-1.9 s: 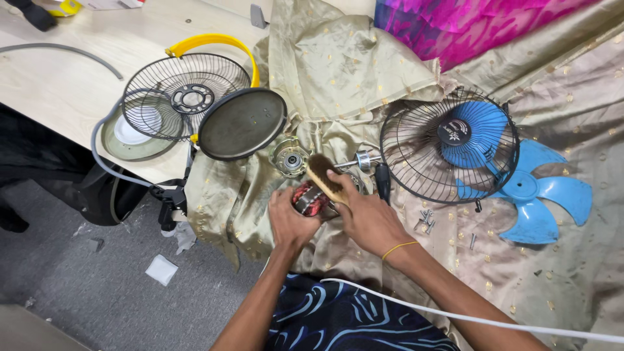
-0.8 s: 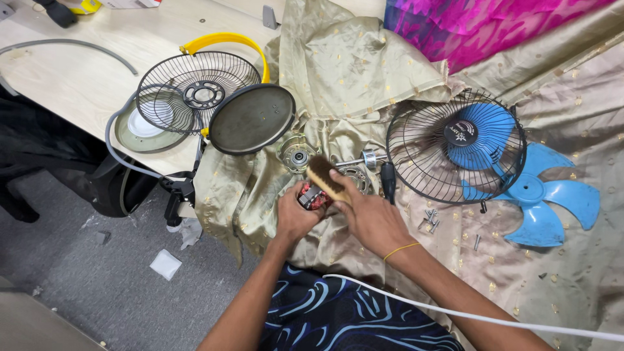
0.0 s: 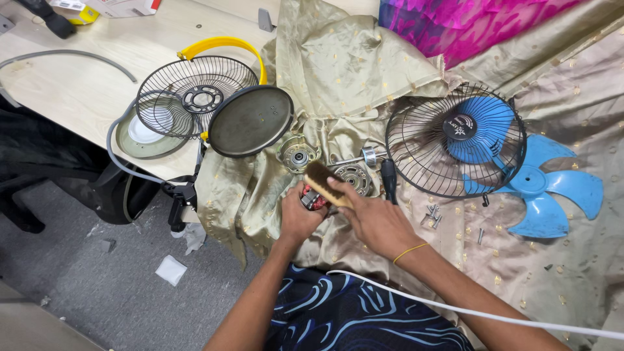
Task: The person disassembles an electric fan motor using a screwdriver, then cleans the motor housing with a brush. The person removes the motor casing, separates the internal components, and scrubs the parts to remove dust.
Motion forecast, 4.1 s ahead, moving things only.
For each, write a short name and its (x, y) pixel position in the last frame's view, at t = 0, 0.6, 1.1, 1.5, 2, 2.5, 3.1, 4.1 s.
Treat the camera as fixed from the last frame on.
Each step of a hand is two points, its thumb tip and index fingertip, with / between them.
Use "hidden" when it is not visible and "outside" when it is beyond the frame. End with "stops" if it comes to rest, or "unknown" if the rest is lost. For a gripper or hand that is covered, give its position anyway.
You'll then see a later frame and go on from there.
wooden brush with brown bristles: (329, 186) (339, 178) (327, 187) (333, 187) (338, 182) (312, 203) (325, 183) (330, 181)
right hand: (342, 209)/(336, 180) (350, 203)/(341, 169) (344, 210)/(331, 176) (346, 213)/(337, 171) (352, 210)/(346, 167) (332, 224)/(318, 189) (340, 208)/(331, 172) (343, 207)/(337, 167)

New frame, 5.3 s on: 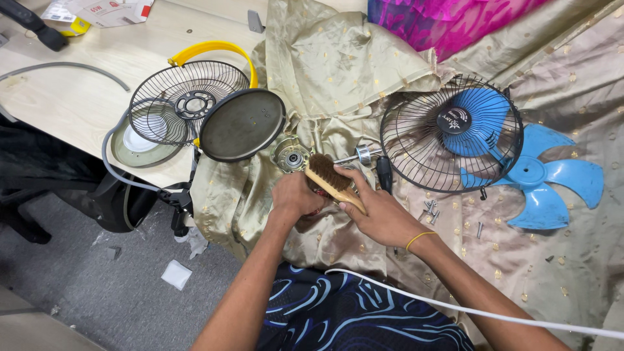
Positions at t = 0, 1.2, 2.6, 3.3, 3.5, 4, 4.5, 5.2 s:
wooden brush with brown bristles: (331, 180) (325, 187) (326, 196) (353, 189) (321, 204) (317, 196) (314, 200) (339, 183)
right hand: (343, 207)/(339, 166) (343, 213)/(331, 177) (342, 224)/(330, 185) (362, 216)/(360, 176) (339, 228)/(328, 188) (332, 220)/(324, 182) (332, 223)/(322, 185) (349, 211)/(353, 173)

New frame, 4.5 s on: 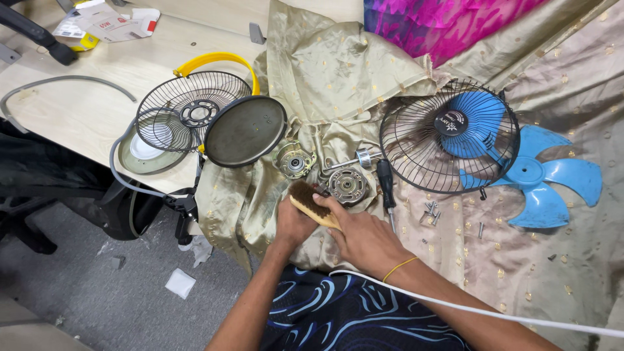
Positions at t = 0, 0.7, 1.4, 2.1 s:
wooden brush with brown bristles: (313, 206) (338, 190) (332, 196) (342, 188)
right hand: (330, 228)/(321, 191) (347, 216)/(351, 180) (349, 222)/(341, 186) (359, 212)/(350, 180)

